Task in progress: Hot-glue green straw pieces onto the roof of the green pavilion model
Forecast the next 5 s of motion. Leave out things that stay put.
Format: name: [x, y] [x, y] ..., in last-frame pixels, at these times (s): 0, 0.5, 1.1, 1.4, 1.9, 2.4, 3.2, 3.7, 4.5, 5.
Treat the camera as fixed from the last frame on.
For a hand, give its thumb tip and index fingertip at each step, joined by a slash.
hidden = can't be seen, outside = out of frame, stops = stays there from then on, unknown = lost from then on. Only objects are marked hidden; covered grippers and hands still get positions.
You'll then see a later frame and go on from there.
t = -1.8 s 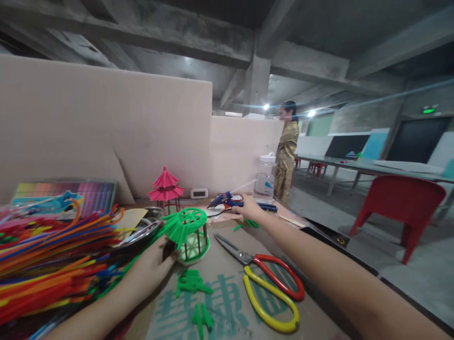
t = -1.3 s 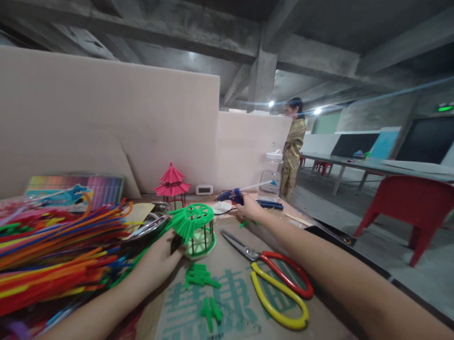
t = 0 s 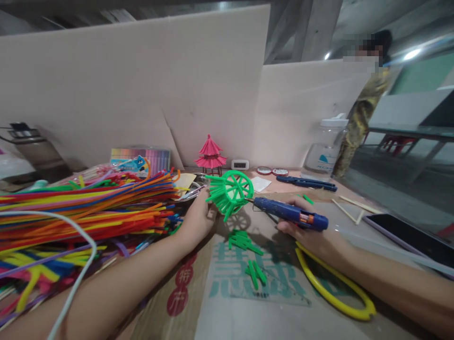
left hand: [216, 207]/[225, 191] [216, 206]/[224, 190] [215, 207]/[222, 192] [216, 206]/[222, 192] [219, 205]/[224, 190] [218, 206]/[223, 193] [217, 206]/[223, 201] [216, 207]/[223, 197] [216, 207]/[224, 197] [216, 207]/[225, 193]

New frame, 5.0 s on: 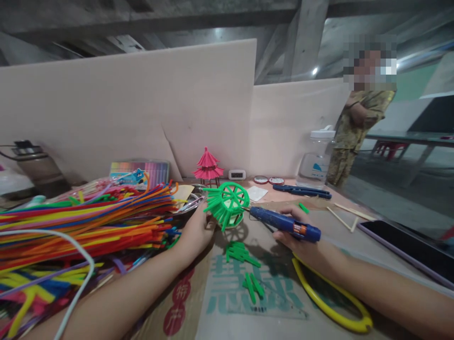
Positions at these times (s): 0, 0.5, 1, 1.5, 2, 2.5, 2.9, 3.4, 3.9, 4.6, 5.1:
blue hot glue gun: [284, 223] [283, 223] [280, 223] [282, 222] [281, 222] [282, 223] [287, 204] [264, 178] [267, 184] stops
short green straw piece: hidden hidden hidden hidden hidden hidden hidden hidden hidden [244, 256] [249, 232]
left hand: [214, 219]/[223, 204] [214, 220]/[223, 205] [216, 218]/[221, 211] [217, 217]/[221, 210] [216, 218]/[218, 217] [215, 218]/[220, 209] [214, 221]/[220, 213] [220, 219]/[223, 209] [223, 219]/[224, 210] [225, 220]/[224, 216] [225, 221]/[224, 212]
right hand: [268, 232]/[276, 220] [269, 232]/[276, 221] [269, 232]/[273, 224] [269, 231]/[275, 227] [267, 232]/[274, 220] [264, 232]/[271, 220] [274, 214]/[275, 209] [262, 185]/[264, 187] [284, 196]/[285, 195] [246, 262]/[250, 257] [254, 220]/[253, 221]

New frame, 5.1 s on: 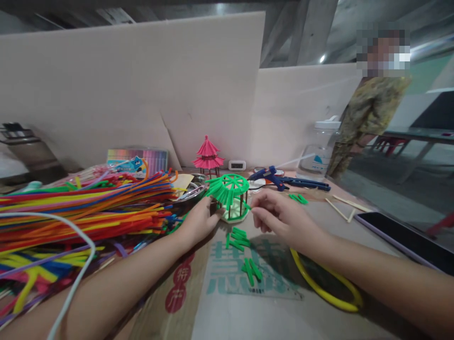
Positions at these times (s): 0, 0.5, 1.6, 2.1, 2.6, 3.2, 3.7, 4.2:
short green straw piece: [248, 220] [255, 196] [248, 208] [247, 209] [248, 209] hidden hidden hidden
left hand: [224, 209]/[223, 201] [224, 211]/[228, 198] [221, 215]/[232, 203] [221, 214]/[233, 201] [220, 214]/[232, 202] [220, 214]/[232, 200] [219, 214]/[233, 197] [221, 213]/[228, 201]
right hand: [254, 209]/[253, 209] [256, 201]/[259, 215] [254, 209]/[261, 227] [253, 210]/[260, 227] [253, 209]/[260, 228] [253, 221]/[245, 200] [254, 218]/[248, 201] [250, 161]/[251, 165]

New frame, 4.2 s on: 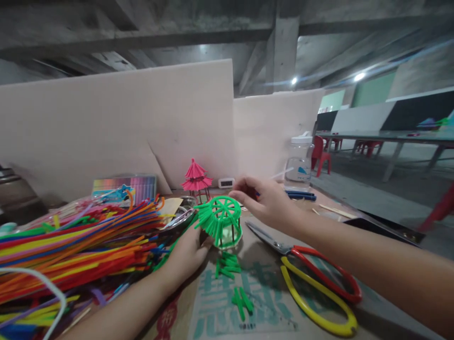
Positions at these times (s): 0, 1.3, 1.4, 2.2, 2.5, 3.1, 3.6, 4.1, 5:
left hand: [211, 236]/[218, 223] [206, 240]/[222, 220] [206, 240]/[221, 220] [212, 236]/[212, 232] [212, 235]/[212, 231] [206, 240]/[221, 223] [206, 241]/[221, 225] [210, 238]/[220, 226] [214, 236]/[216, 227]
right hand: [228, 186]/[230, 189] [241, 241]/[231, 223] [240, 242]/[231, 220] [252, 210]/[255, 217] [249, 212]/[259, 228] [239, 245]/[232, 220] [238, 244]/[234, 217] [238, 243]/[234, 221] [252, 222]/[250, 226]

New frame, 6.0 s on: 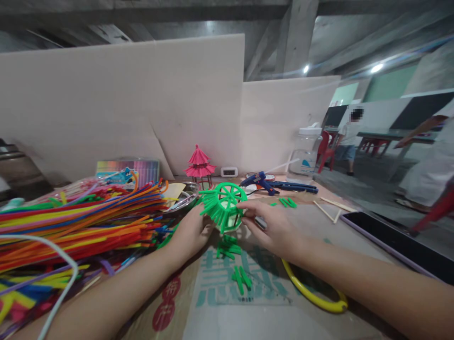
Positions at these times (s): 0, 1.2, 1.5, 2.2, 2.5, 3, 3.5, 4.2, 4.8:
left hand: [210, 224]/[224, 209] [213, 219]/[210, 220] [214, 221]/[214, 216] [209, 224]/[224, 208] [210, 224]/[223, 207] [213, 223]/[222, 211] [215, 220]/[218, 210] [218, 219]/[214, 218] [215, 218]/[217, 215]
right hand: [245, 219]/[237, 210] [244, 217]/[247, 219] [252, 212]/[243, 205] [243, 224]/[236, 208] [244, 222]/[238, 205] [245, 221]/[239, 221] [275, 172]/[280, 189] [276, 187]/[273, 182] [260, 188]/[261, 186]

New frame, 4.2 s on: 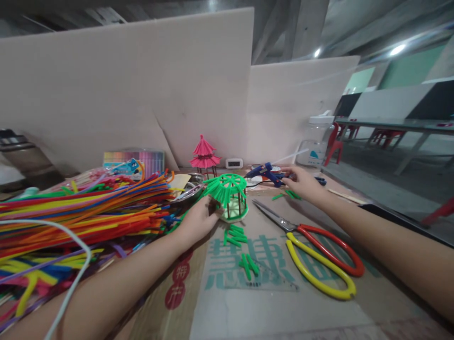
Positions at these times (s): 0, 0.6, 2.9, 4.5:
blue hot glue gun: [262, 171] [262, 171] [281, 216] hidden
left hand: [224, 208]/[220, 207] [221, 208]/[223, 205] [216, 209]/[221, 196] [217, 208]/[222, 198]
right hand: [283, 178]/[279, 173] [265, 179]/[267, 177] [264, 227]/[271, 215] unknown

